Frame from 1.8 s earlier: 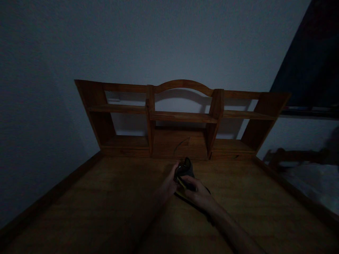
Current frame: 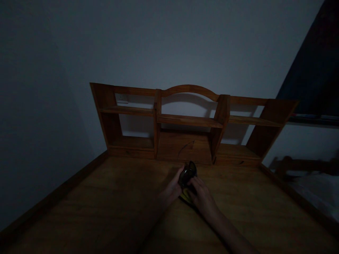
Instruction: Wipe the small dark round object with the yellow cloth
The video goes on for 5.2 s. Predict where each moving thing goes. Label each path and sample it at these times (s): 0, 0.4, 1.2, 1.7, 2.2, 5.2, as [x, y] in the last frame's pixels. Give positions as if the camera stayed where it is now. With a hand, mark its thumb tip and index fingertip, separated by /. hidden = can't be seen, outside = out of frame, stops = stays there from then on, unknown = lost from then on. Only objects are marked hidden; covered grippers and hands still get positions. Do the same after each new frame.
yellow cloth with black trim: [188, 194] [190, 192] [191, 206] [191, 206] [186, 208] hidden
left hand: [183, 168]/[189, 169] [181, 166]/[189, 168] [181, 167]/[184, 169] [185, 171]/[183, 164] [186, 172]/[183, 163] unknown
right hand: [191, 190]/[186, 184] [189, 198]/[182, 180] [192, 201]/[186, 176] [195, 197]/[188, 178] [196, 193]/[189, 171] unknown

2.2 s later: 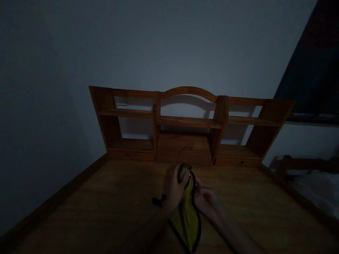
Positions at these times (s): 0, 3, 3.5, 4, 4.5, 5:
yellow cloth with black trim: [187, 210] hidden [195, 206] [195, 212] [195, 214] [193, 215]

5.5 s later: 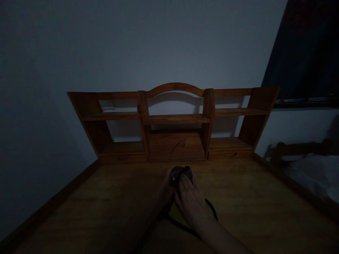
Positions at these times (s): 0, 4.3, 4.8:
right hand: [176, 192]/[175, 178] [169, 202]/[173, 188] [172, 198]/[174, 191]

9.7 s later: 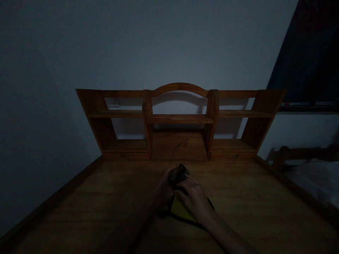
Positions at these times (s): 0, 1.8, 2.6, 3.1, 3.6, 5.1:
small dark round glass object: [176, 176] [175, 174] [177, 176] [176, 175] [175, 175] [195, 185]
yellow cloth with black trim: [182, 205] [181, 203] [181, 204] [182, 204] [184, 204] [191, 211]
left hand: [183, 186]/[181, 172] [180, 187]/[173, 165] [177, 172]/[178, 167] unknown
right hand: [178, 192]/[174, 186] [179, 188]/[175, 175] [183, 187]/[179, 188] [180, 188]/[177, 184] [180, 188]/[177, 184] [201, 172]/[197, 175]

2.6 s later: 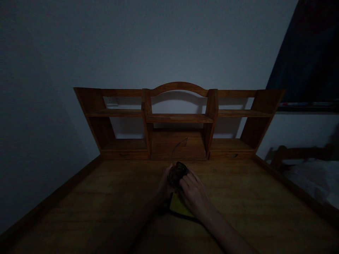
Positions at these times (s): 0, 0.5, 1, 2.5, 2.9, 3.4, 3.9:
small dark round glass object: [176, 175] [175, 175] [174, 174] [195, 184] [190, 181] [186, 175] [185, 175]
yellow cloth with black trim: [181, 203] [181, 203] [183, 203] [190, 210] [189, 206] [185, 199] [186, 199]
right hand: [182, 186]/[179, 187] [180, 187]/[176, 183] [179, 187]/[176, 183] [200, 171]/[196, 174] [198, 169]/[193, 170] [188, 174]/[182, 168] [189, 170]/[186, 165]

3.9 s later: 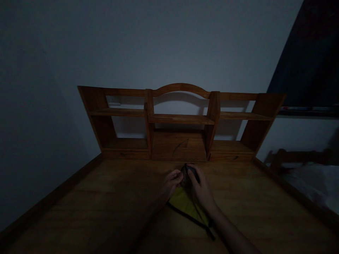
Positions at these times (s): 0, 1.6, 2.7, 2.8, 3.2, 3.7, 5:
small dark round glass object: [186, 176] [182, 170] [178, 170] [178, 171] [179, 176] stops
yellow cloth with black trim: [187, 200] [187, 203] [189, 202] [189, 201] [187, 206] stops
left hand: [183, 176]/[182, 178] [179, 172]/[181, 172] [172, 167]/[175, 168] unknown
right hand: [191, 171]/[188, 166] [190, 173]/[190, 165] [201, 168]/[198, 164] [200, 167]/[198, 164] [194, 170]/[191, 165] [182, 181]/[177, 172] [185, 180]/[178, 169]

